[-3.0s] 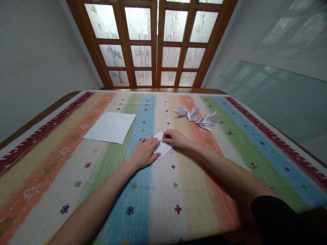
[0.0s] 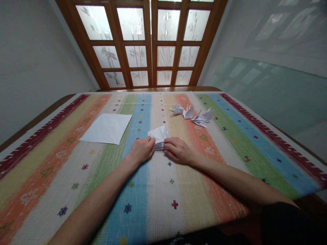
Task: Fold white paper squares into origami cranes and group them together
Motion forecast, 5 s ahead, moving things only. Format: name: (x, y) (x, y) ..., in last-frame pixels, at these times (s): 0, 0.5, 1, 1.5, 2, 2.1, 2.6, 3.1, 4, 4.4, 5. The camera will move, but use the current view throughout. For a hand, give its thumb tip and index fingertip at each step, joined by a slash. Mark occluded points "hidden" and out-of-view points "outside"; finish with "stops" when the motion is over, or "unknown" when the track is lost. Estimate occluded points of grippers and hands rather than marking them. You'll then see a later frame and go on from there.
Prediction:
left hand: (152, 146)/(152, 145) (157, 147)/(154, 133) (156, 145)/(151, 127) (158, 146)/(153, 130) (159, 149)/(155, 130) (159, 149)/(154, 130) (155, 138)/(151, 126) (156, 146)/(160, 133) (157, 141)/(156, 142) (154, 143)/(155, 143) (156, 137)/(153, 139)
right hand: (165, 152)/(163, 150) (156, 148)/(153, 145) (160, 148)/(154, 140) (154, 140)/(154, 135) (157, 126)/(155, 133) (158, 127)/(156, 132) (153, 142)/(151, 134) (161, 147)/(157, 146) (165, 147)/(164, 147) (165, 144)/(166, 146) (165, 145)/(167, 146)

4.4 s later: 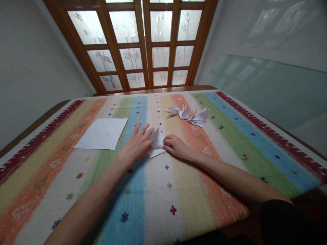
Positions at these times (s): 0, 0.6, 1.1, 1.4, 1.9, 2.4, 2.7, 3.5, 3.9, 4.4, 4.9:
partly folded white origami paper: (156, 144) (156, 144) (157, 145) (156, 144) (156, 144) (157, 143) (156, 144) (160, 151) stops
left hand: (150, 146)/(151, 146) (152, 140)/(150, 142) (151, 146)/(149, 147) (148, 147)/(147, 148) (152, 141)/(149, 143) (152, 139)/(153, 137) (149, 136)/(145, 116) (156, 140)/(154, 145) (158, 143)/(152, 147) (159, 138)/(152, 147) (159, 139)/(149, 145)
right hand: (162, 147)/(163, 149) (162, 148)/(164, 148) (165, 150)/(166, 150) (165, 151)/(166, 151) (162, 148)/(166, 148) (163, 147)/(166, 148) (162, 147)/(166, 148) (157, 137)/(156, 130) (156, 132)/(156, 137) (159, 132)/(158, 134) (156, 131)/(157, 134)

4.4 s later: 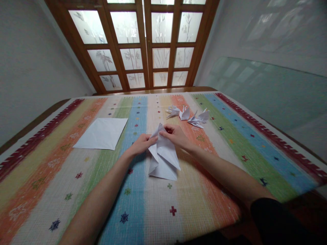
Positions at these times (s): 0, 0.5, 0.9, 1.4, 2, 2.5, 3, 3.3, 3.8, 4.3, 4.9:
partly folded white origami paper: (163, 154) (161, 154) (162, 153) (161, 149) (162, 148) (158, 143) (157, 142) (155, 141) (155, 139) (158, 142) (159, 143)
left hand: (159, 139)/(152, 147) (160, 139)/(149, 145) (159, 141)/(159, 143) (155, 137)/(154, 127) (156, 155)/(158, 147) (154, 146)/(157, 142) (155, 152)/(158, 149) (152, 148)/(157, 147) (153, 154)/(157, 147) (158, 165)/(157, 151) (158, 165)/(157, 152)
right hand: (159, 133)/(159, 134) (156, 131)/(158, 134) (159, 129)/(157, 133) (161, 134)/(158, 134) (176, 152)/(169, 156) (167, 149)/(163, 150) (163, 148)/(161, 150) (160, 146)/(160, 149) (158, 144)/(159, 147) (168, 139)/(157, 142) (159, 136)/(156, 141)

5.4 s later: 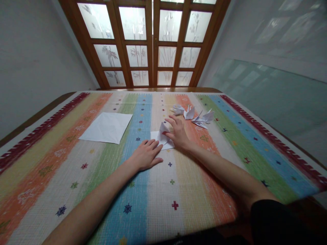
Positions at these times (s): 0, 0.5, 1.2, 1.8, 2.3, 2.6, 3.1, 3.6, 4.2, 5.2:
partly folded white origami paper: (162, 137) (163, 149) (166, 155) (166, 157) (158, 154) (158, 156) (159, 154) (160, 153) (161, 140) (161, 142)
left hand: (162, 161)/(163, 147) (159, 129)/(160, 130) (160, 131)/(159, 137) (158, 126)/(159, 130) (156, 146)/(159, 135) (155, 163)/(159, 146) (160, 171)/(157, 145) (161, 170)/(164, 149) (152, 135)/(152, 131) (161, 153)/(159, 136)
right hand: (163, 131)/(163, 121) (161, 136)/(161, 137) (162, 129)/(163, 133) (159, 134)/(161, 136) (164, 142)/(162, 144) (163, 152)/(158, 152) (171, 171)/(162, 171) (166, 150)/(166, 140) (164, 139)/(167, 129) (165, 160)/(159, 145)

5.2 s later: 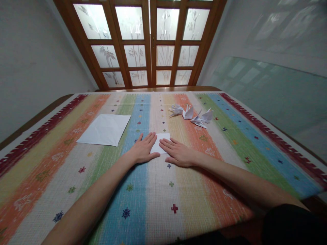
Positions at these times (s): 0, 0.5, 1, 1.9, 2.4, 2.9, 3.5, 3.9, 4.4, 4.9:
left hand: (160, 155)/(158, 137) (160, 155)/(159, 136) (159, 153)/(158, 136) (157, 143)/(153, 145) (157, 142)/(153, 143) (157, 144)/(152, 145) (154, 145)/(151, 148) (154, 144)/(150, 148) (148, 142)/(148, 139) (168, 166)/(165, 146)
right hand: (164, 162)/(158, 146) (174, 155)/(172, 142) (170, 152)/(168, 146) (168, 149)/(170, 149) (169, 153)/(165, 152) (168, 154)/(164, 152) (169, 154)/(165, 151) (169, 154)/(164, 150) (169, 154)/(166, 153) (175, 158)/(171, 153)

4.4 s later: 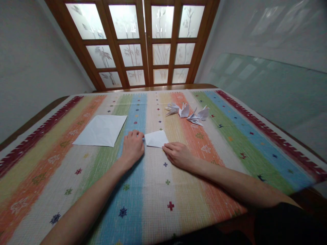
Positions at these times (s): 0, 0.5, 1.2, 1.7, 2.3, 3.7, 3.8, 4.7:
partly folded white origami paper: (156, 139) (158, 140) (158, 145) (157, 146) (155, 147) (154, 147) (154, 147) (155, 149)
left hand: (144, 141)/(145, 139) (165, 165)/(162, 145) (157, 164)/(159, 150) (153, 157)/(154, 145) (152, 154)/(154, 145) (150, 154)/(154, 145) (150, 154)/(154, 145) (146, 154)/(153, 136)
right hand: (166, 153)/(163, 152) (172, 156)/(168, 152) (161, 140)/(158, 135) (169, 147)/(160, 147) (157, 143)/(159, 144) (155, 174)/(155, 148) (154, 178)/(155, 148) (164, 145)/(155, 142)

